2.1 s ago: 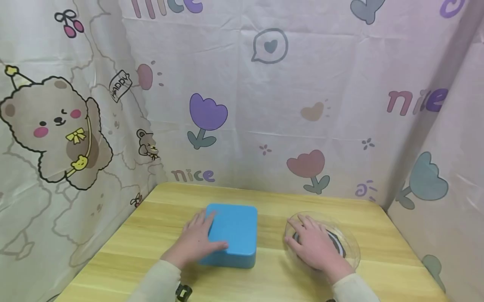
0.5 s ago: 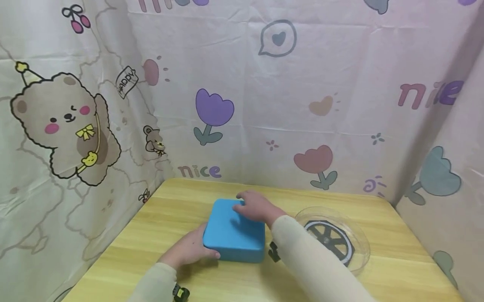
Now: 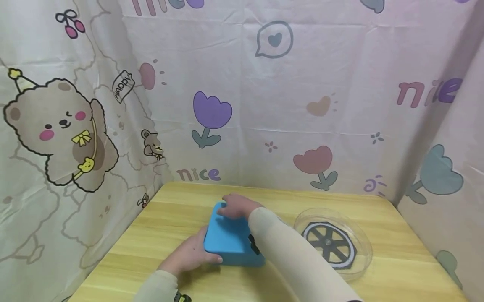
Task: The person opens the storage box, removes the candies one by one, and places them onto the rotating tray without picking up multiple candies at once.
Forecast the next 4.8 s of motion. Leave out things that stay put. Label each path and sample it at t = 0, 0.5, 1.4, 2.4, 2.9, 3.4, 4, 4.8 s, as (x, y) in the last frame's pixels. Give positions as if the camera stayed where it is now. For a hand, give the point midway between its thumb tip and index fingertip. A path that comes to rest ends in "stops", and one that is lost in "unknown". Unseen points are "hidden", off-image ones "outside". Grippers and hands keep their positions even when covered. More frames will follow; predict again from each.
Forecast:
blue square box lid: (235, 228) (235, 230) (234, 231) (244, 227) (244, 227) (245, 226) (244, 226) (239, 221)
left hand: (212, 244) (214, 244) (217, 243) (213, 234) (213, 220) (218, 216) (220, 219) (212, 215)
right hand: (214, 207) (215, 208) (216, 212) (244, 205) (264, 209) (266, 221) (265, 224) (261, 216)

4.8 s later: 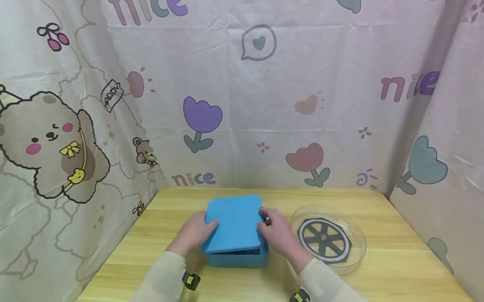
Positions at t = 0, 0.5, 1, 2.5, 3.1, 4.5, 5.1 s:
blue square box lid: (233, 223) (213, 222) (193, 225) (181, 242) (180, 243) (174, 245) (174, 245)
left hand: (206, 218) (186, 216) (170, 219) (164, 239) (173, 230) (209, 233) (207, 229)
right hand: (254, 217) (230, 221) (198, 231) (167, 268) (174, 254) (232, 227) (234, 231)

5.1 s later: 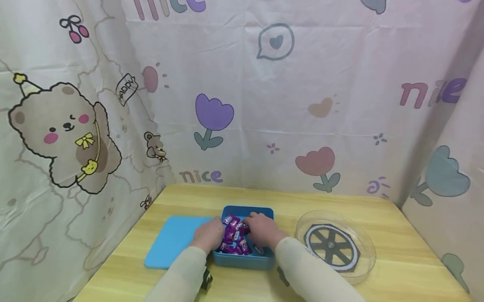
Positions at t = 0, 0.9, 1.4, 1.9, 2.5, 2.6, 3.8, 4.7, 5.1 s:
purple wrapped candy: (246, 228) (250, 228) (270, 226) (311, 233) (331, 241) (330, 242) (337, 246) stops
right hand: (240, 231) (245, 237) (265, 232) (308, 239) (329, 246) (329, 247) (286, 239) (247, 245) (240, 250)

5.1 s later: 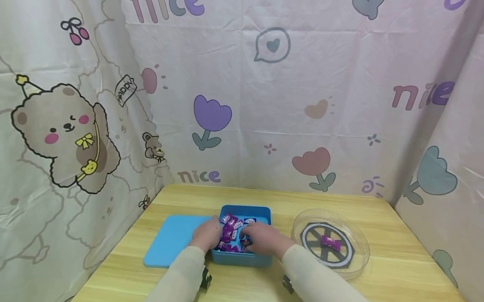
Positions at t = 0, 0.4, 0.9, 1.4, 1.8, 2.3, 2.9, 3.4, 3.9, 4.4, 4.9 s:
purple wrapped candy: (246, 242) (246, 241) (246, 242) (247, 240) (252, 230) (286, 224) (308, 235) (310, 236) stops
right hand: (237, 249) (237, 249) (241, 247) (242, 243) (246, 234) (280, 227) (304, 239) (304, 241) (296, 233) (271, 223) (244, 214)

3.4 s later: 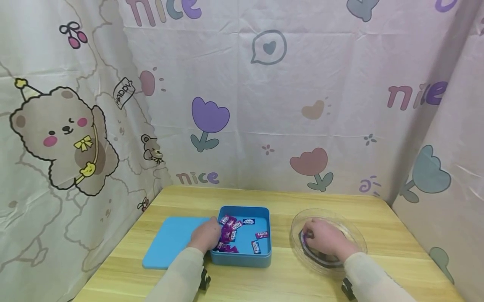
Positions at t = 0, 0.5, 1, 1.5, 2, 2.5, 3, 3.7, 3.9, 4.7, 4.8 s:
purple wrapped candy: (231, 222) (231, 222) (231, 222) (231, 222) (231, 222) (228, 220) (229, 223) (230, 223) (230, 219) (254, 206) (260, 206)
right hand: (302, 241) (294, 233) (269, 223) (243, 214) (226, 213) (222, 226) (224, 229) (226, 229) (225, 226) (248, 209) (253, 209)

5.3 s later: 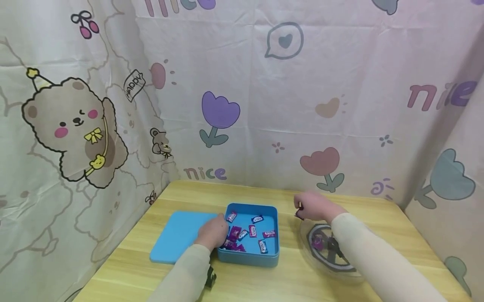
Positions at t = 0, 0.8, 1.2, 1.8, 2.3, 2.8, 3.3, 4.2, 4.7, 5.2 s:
purple wrapped candy: (300, 213) (325, 229) stops
blue and white wrapped candy: (263, 247) (263, 247) (263, 247) (263, 247) (263, 247) (263, 247) (260, 246) (261, 237) (262, 232) (295, 220)
right hand: (295, 214) (322, 231) (318, 228) (292, 221) (268, 232) (258, 248) (256, 249) (250, 248) (256, 237) (291, 225)

